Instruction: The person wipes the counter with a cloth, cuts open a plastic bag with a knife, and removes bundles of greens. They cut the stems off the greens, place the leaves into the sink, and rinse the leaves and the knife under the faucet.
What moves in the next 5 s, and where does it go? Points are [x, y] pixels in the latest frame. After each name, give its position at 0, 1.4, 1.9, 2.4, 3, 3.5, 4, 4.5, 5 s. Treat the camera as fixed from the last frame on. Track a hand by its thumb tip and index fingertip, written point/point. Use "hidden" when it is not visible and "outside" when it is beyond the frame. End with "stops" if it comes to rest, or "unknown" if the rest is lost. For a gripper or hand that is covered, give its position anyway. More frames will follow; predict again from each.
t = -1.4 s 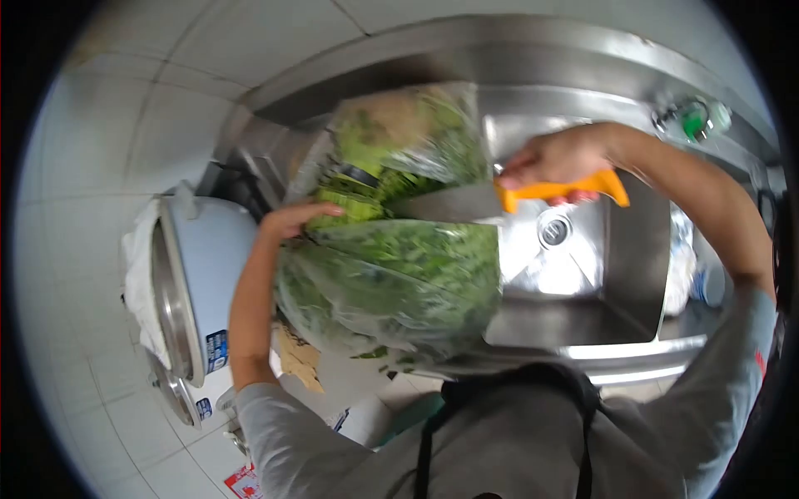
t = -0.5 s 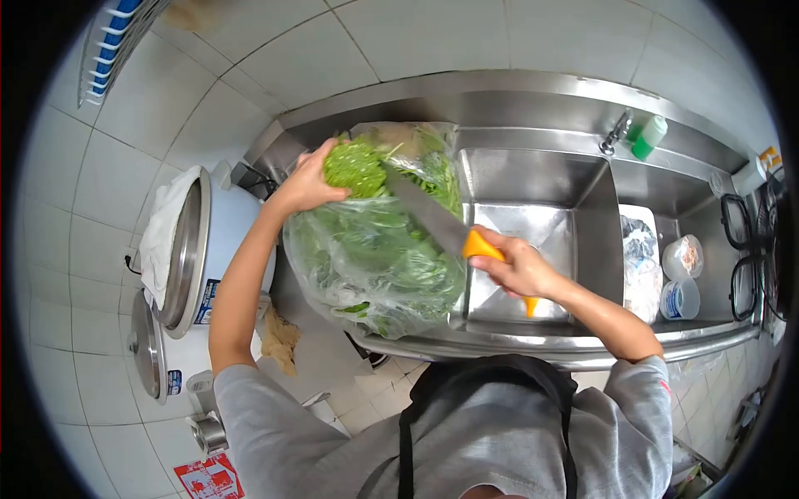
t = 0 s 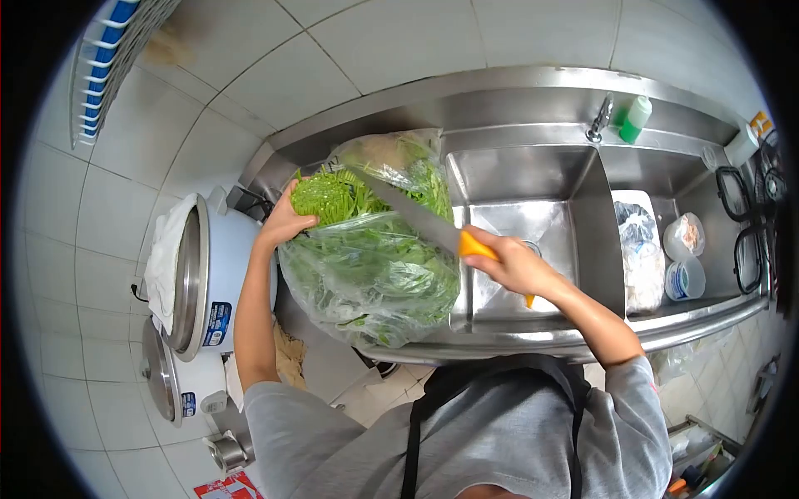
knife with orange handle: [454, 238] [517, 149] [377, 207] [361, 232] [364, 239] stops
bunch of leafy greens: [340, 215] [399, 125] [375, 188] [384, 184] [378, 191] stops
left hand: [316, 216]/[307, 179] [402, 93]/[351, 46] [326, 203]/[303, 209] [367, 232]/[371, 206] [356, 239]/[367, 221] stops
right hand: [471, 259]/[467, 224] [522, 192]/[531, 141] [401, 225]/[383, 203] [389, 254]/[378, 215] [612, 113]/[605, 103] [569, 149]/[559, 147] [572, 161]/[560, 161] [569, 155]/[556, 156] [563, 166]/[557, 164]

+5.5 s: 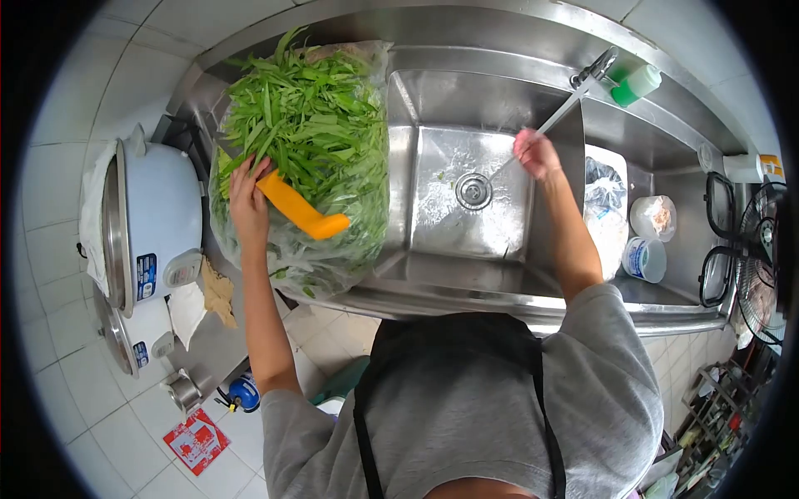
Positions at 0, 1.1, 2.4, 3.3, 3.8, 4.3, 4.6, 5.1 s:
knife with orange handle: [263, 178] [263, 178] [263, 178] [263, 178] [263, 178] [246, 187] [199, 132] [209, 125]
bunch of leafy greens: [297, 119] [297, 119] [297, 119] [297, 119] [297, 119] [273, 124] [281, 133] [293, 125]
left hand: [256, 184]/[265, 161] [215, 243]/[208, 231] [258, 197]/[254, 184] [258, 188]/[259, 179] [265, 186]/[266, 177] [233, 199]/[217, 211] [242, 181]/[250, 186] [255, 152]/[269, 170]
right hand: [528, 126]/[521, 130] [457, 162]/[459, 147] [518, 148]/[511, 143] [628, 72]/[610, 57] [391, 164]/[388, 149] [286, 216]/[277, 155] [223, 139]/[221, 118] [227, 144]/[233, 129]

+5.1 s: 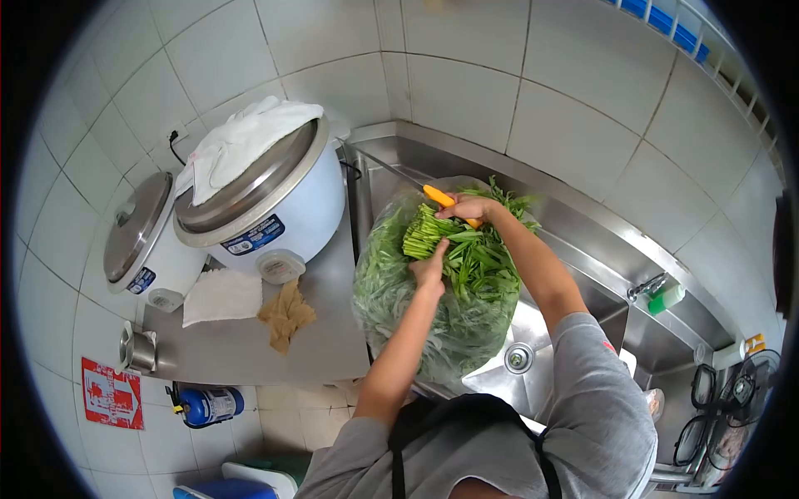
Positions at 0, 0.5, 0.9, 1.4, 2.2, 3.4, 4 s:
knife with orange handle: [423, 188] [480, 151] [584, 207] [558, 264] [593, 359] [550, 388] [580, 384]
bunch of leafy greens: [464, 240] [486, 225] [577, 284] [564, 315] [532, 322] stops
left hand: [446, 239]/[423, 257] [495, 215]/[462, 184] [592, 275]/[572, 244] [550, 301]/[522, 304] [526, 338]/[512, 337] [533, 360]/[529, 350] [528, 326]/[532, 315]
right hand: [436, 216]/[438, 208] [490, 194]/[484, 179] [595, 257]/[589, 238] [563, 290]/[563, 282] [595, 369]/[599, 370] [548, 384]/[546, 386] [583, 391]/[587, 402]

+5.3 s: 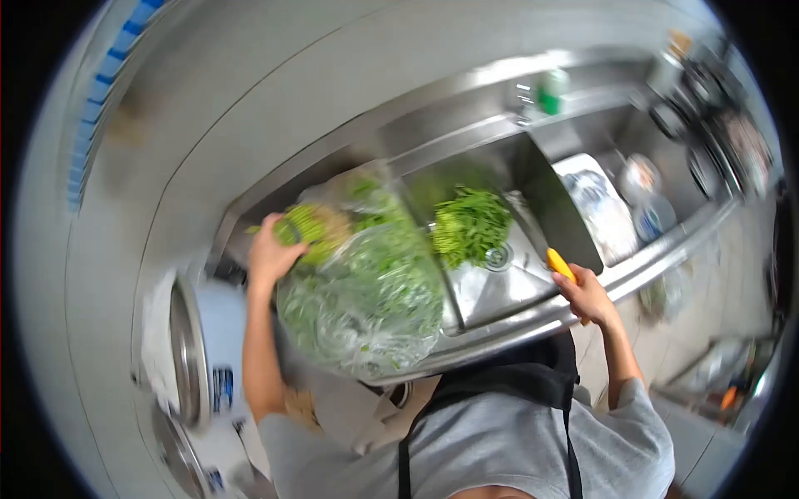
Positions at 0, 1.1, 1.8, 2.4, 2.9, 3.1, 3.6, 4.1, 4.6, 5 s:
knife with orange handle: [549, 251] [701, 363] [709, 291] [727, 299] [618, 255] [545, 249] [476, 210] [461, 191] [422, 185] [401, 179]
banded bundle of root ends: [310, 232] [710, 251] [681, 253] [681, 253] hidden hidden hidden hidden hidden hidden
bunch of leafy greens: [390, 237] [390, 237] [390, 237] [390, 237] [390, 237] [390, 237] [390, 237] [369, 244] [387, 247] [377, 240]
large clear plastic bag of greens: [362, 274] [362, 274] [362, 274] [362, 274] [361, 278] [357, 280] [359, 278] [346, 290] [348, 280] [348, 280]
left hand: [303, 244]/[282, 214] [755, 261]/[756, 244] [708, 266]/[704, 245] [667, 225]/[661, 209] [333, 258]/[331, 266] [337, 257]/[328, 259] [391, 203]/[379, 216] [371, 224]/[356, 242] [403, 239]/[372, 250] [408, 230]/[372, 241]
right hand: [556, 272]/[561, 283] [700, 371]/[693, 378] [707, 288]/[701, 291] [723, 308]/[717, 312] [625, 278]/[622, 270] [559, 270]/[558, 255] [492, 229]/[493, 220] [482, 200]/[480, 195] [444, 171]/[445, 164] [421, 171]/[424, 156]

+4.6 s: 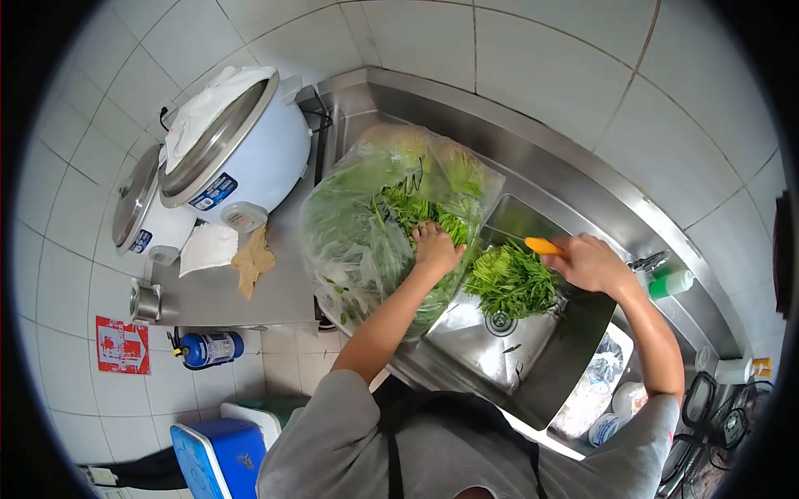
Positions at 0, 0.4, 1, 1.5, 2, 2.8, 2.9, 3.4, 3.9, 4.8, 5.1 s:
knife with orange handle: [524, 241] [517, 216] [522, 192] [514, 216] [497, 215] [489, 223] [481, 217] [468, 258] [546, 194] [560, 269] [584, 300]
bunch of leafy greens: [447, 240] [448, 226] [453, 225] [455, 223] [445, 225] [420, 207] [417, 198] [426, 203] [516, 126] [532, 270] [523, 269]
left hand: [464, 245]/[434, 224] [475, 245]/[442, 219] [473, 243]/[445, 219] [469, 245]/[447, 221] [451, 235]/[431, 209] [430, 209]/[414, 193] [430, 206]/[414, 191] [430, 219]/[420, 187] [513, 155]/[507, 75] [531, 251]/[513, 247] [522, 250]/[491, 262]
right hand: [551, 255]/[557, 247] [537, 232]/[552, 223] [535, 199]/[542, 189] [525, 224]/[532, 212] [506, 227]/[512, 216] [496, 239]/[507, 234] [487, 237]/[501, 232] [471, 276]/[486, 271] [536, 220]/[553, 220] [561, 288]/[577, 280] [584, 317]/[596, 314]

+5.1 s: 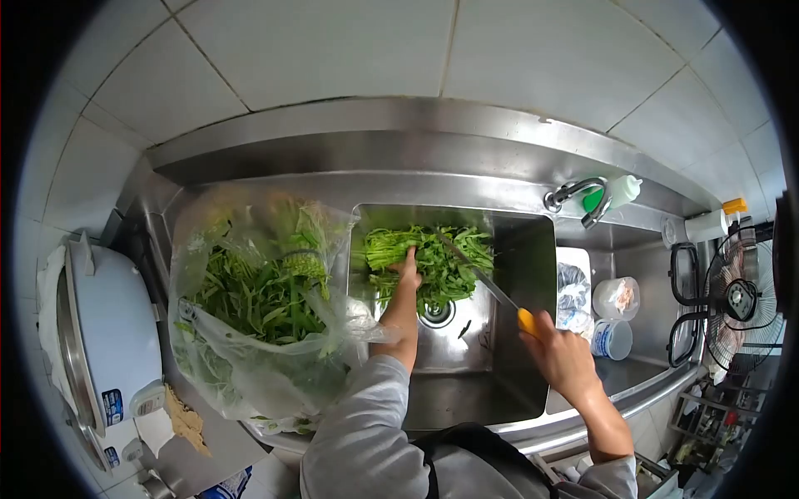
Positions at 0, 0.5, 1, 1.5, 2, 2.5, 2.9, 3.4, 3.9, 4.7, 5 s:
knife with orange handle: [518, 311] [550, 348] [502, 330] [318, 328] [394, 353] [376, 337] [312, 283] [301, 275] [336, 284] [339, 285] [331, 282]
bunch of leafy greens: [427, 257] [425, 262] [421, 276] stops
bunch of leafy greens: [256, 293] [256, 293] [256, 293] [256, 293] [267, 299] [272, 305] [268, 313] [274, 316] [282, 311] stops
left hand: [414, 240]/[389, 267] [405, 245]/[381, 278] [324, 305]/[331, 284] [246, 334]/[228, 317] [287, 287]/[225, 277] [282, 335]/[245, 297] [289, 322]/[240, 304] [293, 320]/[254, 305] [302, 312]/[256, 294] [302, 306]/[250, 287] [292, 304]/[251, 287]
right hand: [527, 335]/[543, 320] [553, 369]/[565, 353] [512, 351]/[524, 332] [338, 347]/[352, 319] [412, 370]/[429, 350] [401, 352]/[420, 326] [341, 302]/[337, 255] [322, 292]/[324, 266] [374, 299]/[358, 271] [375, 301]/[365, 274] [365, 292]/[355, 269]

